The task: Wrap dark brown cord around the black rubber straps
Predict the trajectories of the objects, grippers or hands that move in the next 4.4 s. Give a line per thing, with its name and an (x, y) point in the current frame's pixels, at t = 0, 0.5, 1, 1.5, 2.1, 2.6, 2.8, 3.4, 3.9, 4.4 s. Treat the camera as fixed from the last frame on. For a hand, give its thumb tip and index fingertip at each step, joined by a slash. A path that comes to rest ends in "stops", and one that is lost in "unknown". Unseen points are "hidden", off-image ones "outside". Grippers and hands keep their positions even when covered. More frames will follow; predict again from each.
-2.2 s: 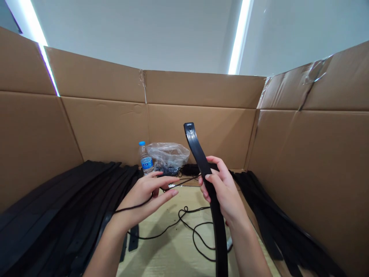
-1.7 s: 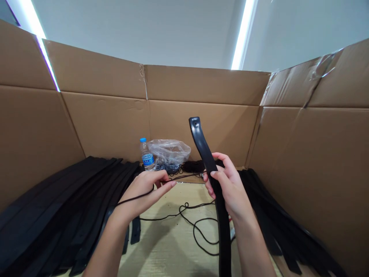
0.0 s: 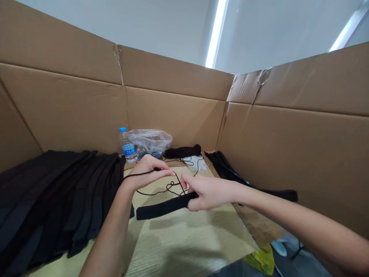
black rubber strap: (210, 197) (197, 189) (206, 166) (212, 167) (218, 170) (211, 190) (215, 188) (218, 188) (217, 170) (234, 160)
dark brown cord: (175, 173) (179, 168) (177, 168) (186, 164) (185, 165) (184, 185) (183, 186) (184, 181) (181, 172) (188, 165)
left hand: (175, 171)/(169, 178) (177, 166)/(173, 170) (182, 169)/(175, 174) (189, 164)/(188, 176) (187, 166)/(188, 173) (190, 186)/(184, 196) (190, 187)/(184, 198) (191, 178)/(190, 188) (190, 167)/(190, 175) (192, 165)/(182, 178)
right hand: (191, 206)/(185, 192) (185, 197)/(181, 185) (190, 167)/(190, 159) (197, 151)/(201, 140) (203, 158)/(206, 143) (200, 206)/(196, 186) (203, 204)/(192, 190) (196, 197)/(192, 182) (198, 162)/(200, 155) (210, 144)/(221, 136)

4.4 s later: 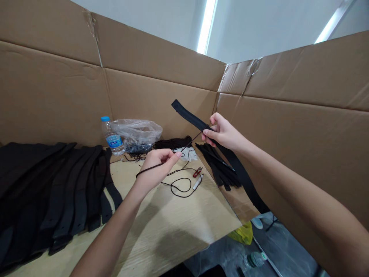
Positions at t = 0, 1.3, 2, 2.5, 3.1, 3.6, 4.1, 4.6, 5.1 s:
black rubber strap: (224, 148) (214, 178) (215, 174) (211, 159) (207, 158) (204, 157) (195, 186) (220, 173) (206, 160)
dark brown cord: (179, 154) (175, 163) (173, 158) (177, 157) (179, 158) (178, 163) (179, 168) (180, 171) (177, 160)
left hand: (182, 154)/(172, 168) (176, 161)/(165, 170) (178, 156)/(174, 165) (182, 156)/(171, 170) (184, 159)/(173, 172) (185, 168)/(167, 177) unknown
right hand: (201, 132)/(212, 124) (195, 195)/(196, 182) (187, 181)/(177, 168) (187, 153)/(192, 143) (191, 151)/(198, 134) (186, 143)/(198, 131) (189, 195)/(188, 173) (196, 193)/(192, 188) (187, 161)/(186, 152)

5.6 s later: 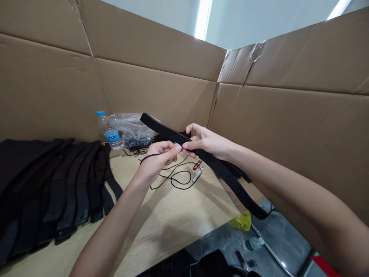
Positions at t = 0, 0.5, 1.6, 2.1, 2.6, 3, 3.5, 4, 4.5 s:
black rubber strap: (205, 155) (198, 155) (183, 150) (180, 146) (178, 145) (165, 139) (151, 137) (159, 137) (163, 137)
dark brown cord: (175, 148) (174, 148) (170, 148) (166, 145) (168, 143) (158, 137) (145, 135) (153, 138) (156, 137)
left hand: (184, 148)/(179, 154) (183, 149)/(181, 144) (179, 147)/(177, 146) (172, 141)/(169, 149) (171, 137)/(167, 144) (158, 131)/(156, 143) (143, 127)/(139, 144) (157, 136)/(150, 144) (158, 137)/(158, 143)
right hand: (182, 148)/(185, 135) (180, 141)/(181, 134) (174, 138)/(176, 139) (172, 151)/(177, 136) (172, 144)/(173, 148) (164, 140)/(161, 145) (154, 142)/(152, 147) (162, 139)/(160, 144) (164, 136)/(162, 141)

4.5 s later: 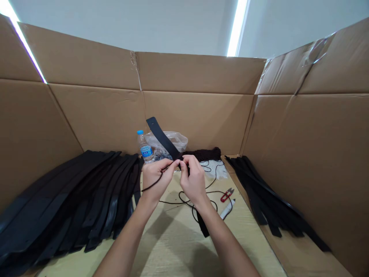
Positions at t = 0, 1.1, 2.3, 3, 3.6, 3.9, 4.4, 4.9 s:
black rubber strap: (182, 162) (184, 164) (185, 169) (189, 175) (188, 169) (189, 172) (191, 179) (193, 183)
left hand: (178, 162)/(177, 168) (178, 161)/(169, 173) (177, 161)/(173, 168) (179, 165)/(171, 175) (177, 164)/(176, 161) (176, 167)/(174, 166) (177, 168)/(172, 169) (178, 167)/(173, 170)
right hand: (183, 161)/(181, 167) (186, 161)/(184, 166) (181, 161)/(187, 160) (183, 166)/(183, 156) (181, 167)/(184, 154) (182, 170)/(182, 156) (180, 169)/(180, 157) (183, 166)/(181, 156)

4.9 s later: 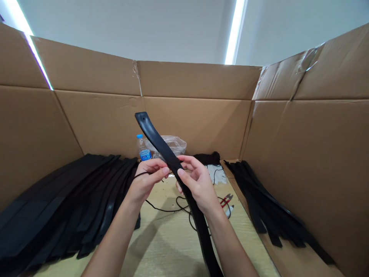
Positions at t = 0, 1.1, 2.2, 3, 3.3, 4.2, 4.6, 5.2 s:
black rubber strap: (186, 187) (175, 194) (181, 185) (175, 180) (173, 172) (179, 175) (181, 181) (178, 192)
dark brown cord: (167, 169) (162, 169) (164, 169) (164, 168) (161, 165) (163, 169) (164, 168) (160, 172)
left hand: (171, 170)/(167, 174) (168, 169)/(165, 162) (170, 171)/(166, 164) (169, 167)/(165, 153) (167, 163)/(158, 155) (168, 170)/(163, 163) (170, 169)/(164, 170) (167, 172)/(158, 178)
right hand: (176, 170)/(176, 159) (169, 170)/(164, 173) (172, 169)/(173, 184) (170, 170)/(164, 184) (167, 171)/(166, 179) (165, 175)/(171, 183) (170, 171)/(173, 181) (171, 173)/(168, 188)

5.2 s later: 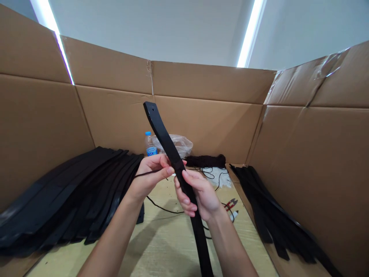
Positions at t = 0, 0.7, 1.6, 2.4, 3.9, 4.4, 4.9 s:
black rubber strap: (188, 189) (181, 171) (184, 178) (197, 171) (186, 185) (182, 175) (187, 187)
dark brown cord: (171, 168) (171, 163) (170, 163) (178, 166) (173, 167) stops
left hand: (178, 169)/(168, 174) (176, 163)/(168, 168) (175, 165)/(167, 169) (183, 166)/(177, 171) (179, 169)/(170, 172) stops
right hand: (182, 170)/(177, 184) (176, 169)/(172, 166) (182, 167)/(176, 168) (191, 161)/(183, 174) (183, 169)/(175, 174) (171, 171)/(167, 170) (183, 165)/(174, 178)

